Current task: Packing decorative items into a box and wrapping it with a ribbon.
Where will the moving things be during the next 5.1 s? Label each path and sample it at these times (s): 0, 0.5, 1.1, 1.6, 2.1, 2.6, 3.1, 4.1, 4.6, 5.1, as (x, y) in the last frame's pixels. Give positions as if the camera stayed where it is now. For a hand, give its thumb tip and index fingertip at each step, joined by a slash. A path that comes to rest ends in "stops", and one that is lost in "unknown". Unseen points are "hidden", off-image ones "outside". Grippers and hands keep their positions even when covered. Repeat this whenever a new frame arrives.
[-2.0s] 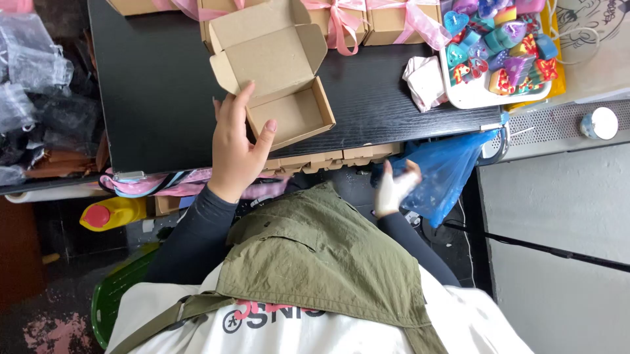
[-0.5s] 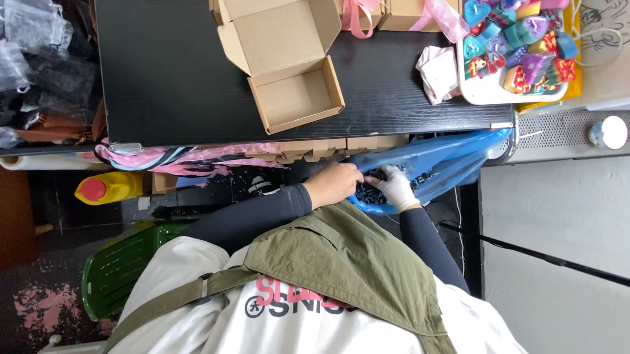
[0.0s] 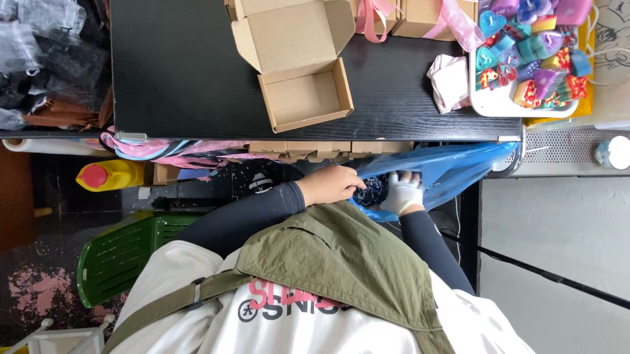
blue plastic bag: (438, 169) (440, 173) (449, 178) (451, 181) (437, 182) (458, 183) (445, 179) (443, 182) (486, 161) (486, 161)
clump of blue and white shredded paper: hidden (382, 183) (386, 179) (382, 178) (483, 185) (399, 181) (454, 184) (446, 195) (374, 194) (367, 161)
left hand: (355, 189)/(363, 188) (355, 179)/(365, 174) (359, 175)/(372, 168) (369, 186)/(365, 174) (363, 188)/(356, 184) (370, 192)/(370, 183) (382, 191)/(372, 191) (370, 184)/(371, 174) (378, 170)/(396, 181) (364, 157)/(391, 138)
right hand: (370, 209)/(392, 167) (392, 198)/(402, 167) (403, 178)/(402, 164) (382, 178)/(386, 165) (499, 184)/(476, 180) (441, 172)/(407, 177) (495, 181)/(457, 187) (467, 169)/(456, 192) (387, 185)/(382, 176) (329, 202)/(316, 188)

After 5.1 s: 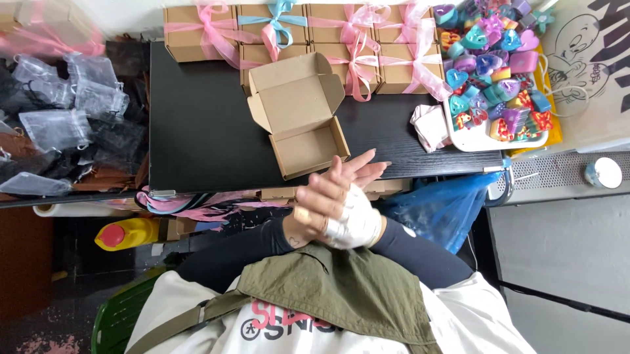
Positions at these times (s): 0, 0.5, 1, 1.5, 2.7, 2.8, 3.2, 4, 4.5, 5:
clump of blue and white shredded paper: (342, 183) (329, 149) (305, 139) (312, 131) (311, 140) (309, 139) (310, 141) (307, 142) (302, 143) (301, 142)
left hand: (339, 180)/(362, 161) (326, 162)/(332, 124) (300, 149)/(287, 125) (296, 154)/(297, 142) (294, 154)/(297, 147) (296, 156)/(295, 149) (300, 161)/(290, 150) (304, 168)/(287, 155) (299, 167)/(282, 158) (299, 170)/(284, 157)
right hand: (312, 224)/(296, 212) (346, 152)/(359, 109) (327, 175)/(330, 155) (312, 180)/(302, 141) (321, 190)/(327, 152) (311, 193)/(309, 148) (322, 191)/(322, 146) (311, 197)/(304, 158) (307, 190)/(301, 153) (307, 186)/(300, 149)

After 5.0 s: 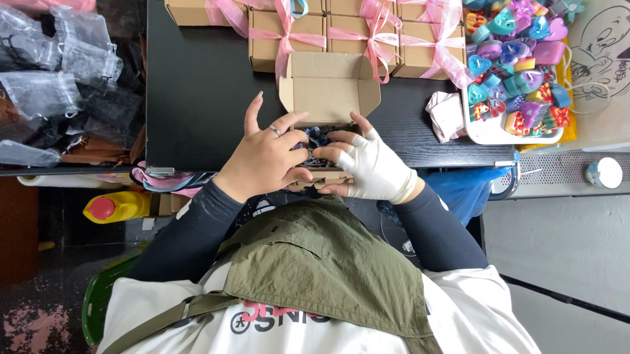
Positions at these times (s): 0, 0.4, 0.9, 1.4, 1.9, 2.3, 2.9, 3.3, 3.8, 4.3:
clump of blue and white shredded paper: (319, 144) (328, 146) (323, 146) (325, 145) (325, 142) (333, 139) stops
pale pink cloth: (446, 115) (446, 115) (446, 115) (446, 115) (446, 115) (446, 115) (444, 157) (443, 165) (442, 179) (440, 202)
layered red, teal and purple heart candle: (497, 107) (497, 107) (497, 107) (497, 107) (497, 107) (497, 107) (497, 107) (497, 107) (506, 113) (401, 207)
left hand: (317, 176)/(300, 159) (316, 175)/(308, 149) (318, 167)/(297, 140) (315, 175)/(301, 154) (313, 173)/(299, 154) (314, 174)/(302, 154) (321, 178)/(307, 134) (320, 176)/(307, 135) (318, 174)/(304, 133) (347, 200)/(374, 180)
right hand: (323, 192)/(319, 153) (350, 171)/(359, 140) (335, 169)/(351, 133) (333, 180)/(342, 165) (323, 187)/(327, 160) (379, 152)/(382, 148) (458, 138)/(472, 123) (484, 128)/(535, 96) (497, 119)/(545, 93) (407, 226)/(420, 170)

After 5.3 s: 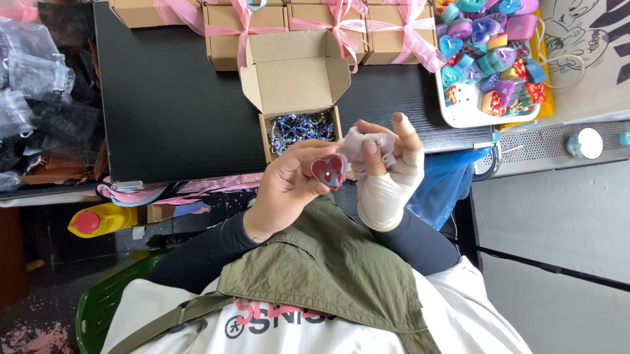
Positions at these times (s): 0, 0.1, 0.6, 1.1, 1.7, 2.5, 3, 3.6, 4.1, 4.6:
pale pink cloth: (364, 148) (358, 150) (335, 165) (326, 187) (343, 150) (349, 172) (349, 183) (368, 160) (330, 172) (345, 172)
layered red, teal and purple heart candle: (330, 170) (333, 172) (317, 170) (302, 155) (343, 166) (333, 180) (331, 190) (323, 169) (315, 174) (322, 180)
left hand: (326, 188)/(330, 152) (328, 188)/(331, 157) (322, 179)/(313, 145) (312, 171)/(300, 136) (341, 176)/(342, 148) (333, 187)/(327, 143) (338, 208)/(343, 172) (331, 189)/(321, 155) (324, 183)/(290, 128) (327, 194)/(291, 132)
right hand: (371, 147)/(400, 117) (370, 150)/(389, 114) (331, 183)/(364, 137) (331, 193)/(345, 175) (371, 155)/(342, 96) (337, 192)/(370, 167) (336, 208)/(374, 178) (400, 153)/(424, 143) (323, 190)/(340, 165) (335, 199)/(351, 210)

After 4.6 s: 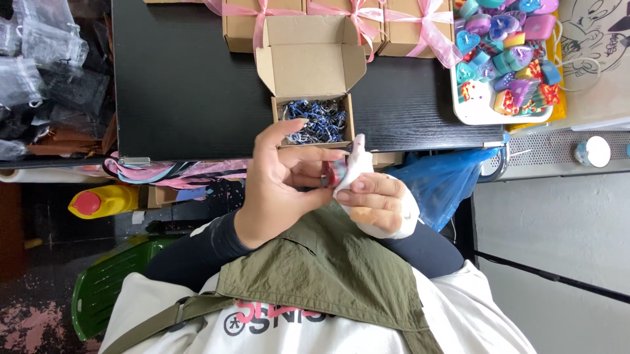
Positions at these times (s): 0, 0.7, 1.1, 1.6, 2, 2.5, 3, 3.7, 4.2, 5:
pale pink cloth: (354, 167) (348, 169) (380, 163) (345, 171) (377, 180) (364, 187) (382, 149) (371, 180) (404, 169) (364, 175)
layered red, teal and purple heart candle: (333, 174) (336, 183) (337, 190) (333, 196) (330, 200) (333, 184) (342, 190) (337, 182) (341, 190) (333, 189)
left hand: (335, 189)/(302, 124) (338, 204)/(319, 123) (336, 209)/(320, 125) (330, 215)/(326, 139) (328, 220)/(321, 139) (335, 209)/(312, 140) (343, 215)/(314, 150) (330, 189)/(322, 174) (336, 211)/(326, 146) (325, 208)/(320, 177)
right hand: (341, 194)/(358, 207) (346, 187)/(355, 187) (383, 206)/(384, 203) (336, 220)/(349, 224) (373, 206)/(387, 210) (340, 200)/(372, 153) (364, 144)/(404, 102) (357, 173)/(383, 136) (388, 164)/(435, 156) (355, 214)/(377, 224)

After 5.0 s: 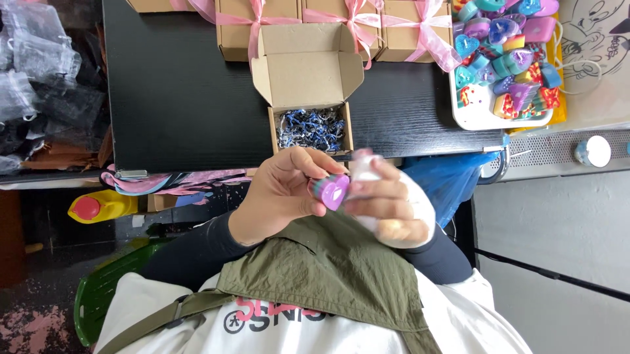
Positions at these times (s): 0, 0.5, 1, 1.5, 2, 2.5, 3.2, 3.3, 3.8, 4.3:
pale pink cloth: (362, 177) (399, 180) (347, 187) (389, 188) (348, 190) (365, 182) (401, 181) (397, 182) (359, 175) (361, 176)
layered red, teal and purple heart candle: (331, 191) (340, 190) (329, 185) (326, 193) (327, 180) (332, 184) (326, 176) (326, 171) (320, 179) (329, 172)
left hand: (324, 210)/(318, 179) (331, 212)/(325, 184) (327, 212)/(320, 187) (305, 204)/(315, 178) (316, 202)/(312, 179) (318, 201)/(313, 179) (311, 190)/(313, 169) (312, 187)/(312, 166) (319, 200)/(308, 184) (326, 194)/(314, 180)
right hand: (354, 215)/(375, 226) (390, 174)/(435, 179) (328, 211)/(353, 221) (386, 197)/(420, 198) (330, 207)/(343, 224) (359, 189)/(378, 209) (415, 177)/(424, 159) (403, 190)/(420, 161) (337, 179)/(367, 151) (340, 184)/(375, 157)

